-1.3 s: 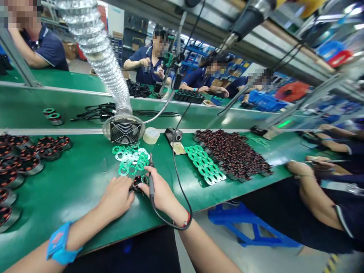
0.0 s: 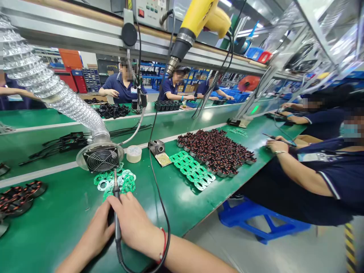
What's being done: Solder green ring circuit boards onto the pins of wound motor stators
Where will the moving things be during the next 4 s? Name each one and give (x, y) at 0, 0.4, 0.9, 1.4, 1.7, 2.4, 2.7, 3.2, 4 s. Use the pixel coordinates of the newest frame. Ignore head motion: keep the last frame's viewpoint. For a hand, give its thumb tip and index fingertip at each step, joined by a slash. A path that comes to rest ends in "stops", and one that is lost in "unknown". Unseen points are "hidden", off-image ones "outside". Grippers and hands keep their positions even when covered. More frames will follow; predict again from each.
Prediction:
soldering iron: (117, 216) (127, 218) (132, 220) (133, 220) (132, 225) (135, 222) (135, 223) (135, 224) (123, 221)
wound motor stator: (112, 217) (119, 213) (120, 215) (118, 215) (118, 219) (119, 218) (120, 217) (120, 220) (114, 220)
green ring circuit board: hidden (120, 209) (120, 212) (118, 213) (118, 216) (120, 216) (120, 216) (120, 218) (114, 218)
left hand: (117, 218)/(119, 203) (115, 218)/(118, 205) (122, 215)/(122, 208) (122, 217)/(124, 208) (122, 216)/(124, 208) (121, 220)/(126, 207) (121, 219)/(127, 208) (119, 221)/(126, 210) (105, 216)/(104, 225)
right hand: (118, 215)/(109, 201) (118, 221)/(118, 198) (127, 225)/(118, 201) (130, 220)/(122, 203) (131, 220)/(124, 205) (130, 219)/(125, 206) (130, 219)/(124, 207) (131, 221)/(124, 208) (110, 231)/(109, 208)

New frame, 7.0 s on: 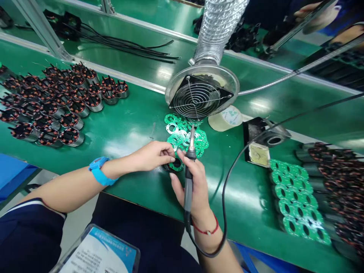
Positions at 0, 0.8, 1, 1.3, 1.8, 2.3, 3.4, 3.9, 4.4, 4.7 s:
soldering iron: (189, 178) (216, 191) (212, 193) (212, 194) (184, 175) (186, 173) (175, 165) (176, 168) (211, 187) (221, 188)
left hand: (173, 160)/(172, 160) (168, 153)/(170, 158) (167, 153)/(169, 157) (168, 154)/(170, 157) (169, 153)/(168, 156) (173, 163)/(163, 165) (186, 160)/(167, 153) (184, 154)/(166, 151) (179, 150)/(170, 151) (176, 150)/(170, 152)
right hand: (173, 173)/(182, 157) (204, 186)/(203, 175) (201, 187)/(198, 180) (199, 188)/(198, 180) (174, 170)/(176, 153) (175, 171)/(183, 151) (166, 168)/(171, 149) (168, 168)/(172, 152) (199, 172)/(206, 158) (207, 182)/(211, 168)

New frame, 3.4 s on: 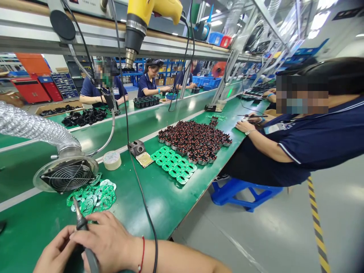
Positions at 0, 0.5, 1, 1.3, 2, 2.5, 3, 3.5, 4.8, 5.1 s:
soldering iron: (87, 243) (93, 242) (111, 229) (114, 224) (115, 227) (115, 229) (108, 228) (113, 227) (110, 213) (109, 220)
wound motor stator: hidden (82, 240) (56, 252) (62, 248) (68, 245) (69, 246) (68, 248) (71, 247) (79, 236) (77, 236)
green ring circuit board: hidden (82, 237) (54, 250) (61, 245) (66, 242) (68, 243) (66, 244) (69, 244) (78, 234) (76, 234)
left hand: (82, 233)/(81, 238) (82, 228)/(82, 235) (84, 225)/(81, 233) (85, 226)/(83, 233) (84, 229)/(85, 235) (86, 228)/(87, 233) (85, 228)/(83, 236) (98, 241)/(95, 216) (98, 232)/(98, 212) (101, 238)/(97, 214)
right hand: (80, 257)/(71, 236) (84, 254)/(76, 235) (102, 227)/(94, 214) (107, 229)/(103, 216) (108, 232)/(102, 227) (107, 232)/(102, 227) (97, 237)/(96, 216) (97, 231)/(102, 211) (100, 222)/(100, 209) (98, 223)/(98, 210)

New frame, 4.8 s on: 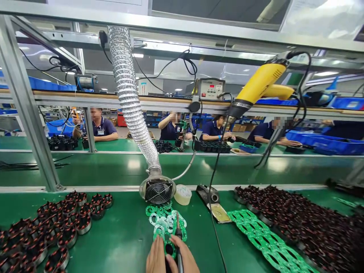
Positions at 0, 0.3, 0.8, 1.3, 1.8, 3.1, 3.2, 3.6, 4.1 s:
soldering iron: (179, 250) (181, 258) (179, 262) (187, 217) (200, 216) (175, 253) (165, 251) (178, 260) (200, 268)
wound motor stator: (169, 251) (168, 250) (165, 247) (160, 247) (135, 173) (126, 189) stops
green ring circuit board: (169, 249) (169, 247) (165, 243) (160, 241) (135, 171) (125, 186) stops
wound motor stator: hidden hidden hidden hidden hidden (133, 260) (133, 258) (146, 257) (146, 251)
green ring circuit board: hidden hidden hidden hidden hidden (158, 240) (157, 240) (160, 250) (160, 248)
left hand: (163, 262)/(161, 239) (167, 272)/(162, 241) (165, 268)/(166, 240) (166, 268)/(165, 244) (136, 177)/(131, 172) outside/(132, 248) outside/(134, 250) (142, 268)/(151, 250) (146, 262)/(151, 243)
right hand: (170, 253)/(169, 238) (171, 252)/(170, 238) (169, 254)/(171, 238) (180, 211)/(181, 205) (190, 207)/(190, 201) (168, 255)/(165, 239) (163, 254)/(157, 239) (171, 260)/(164, 242) (188, 263)/(184, 260)

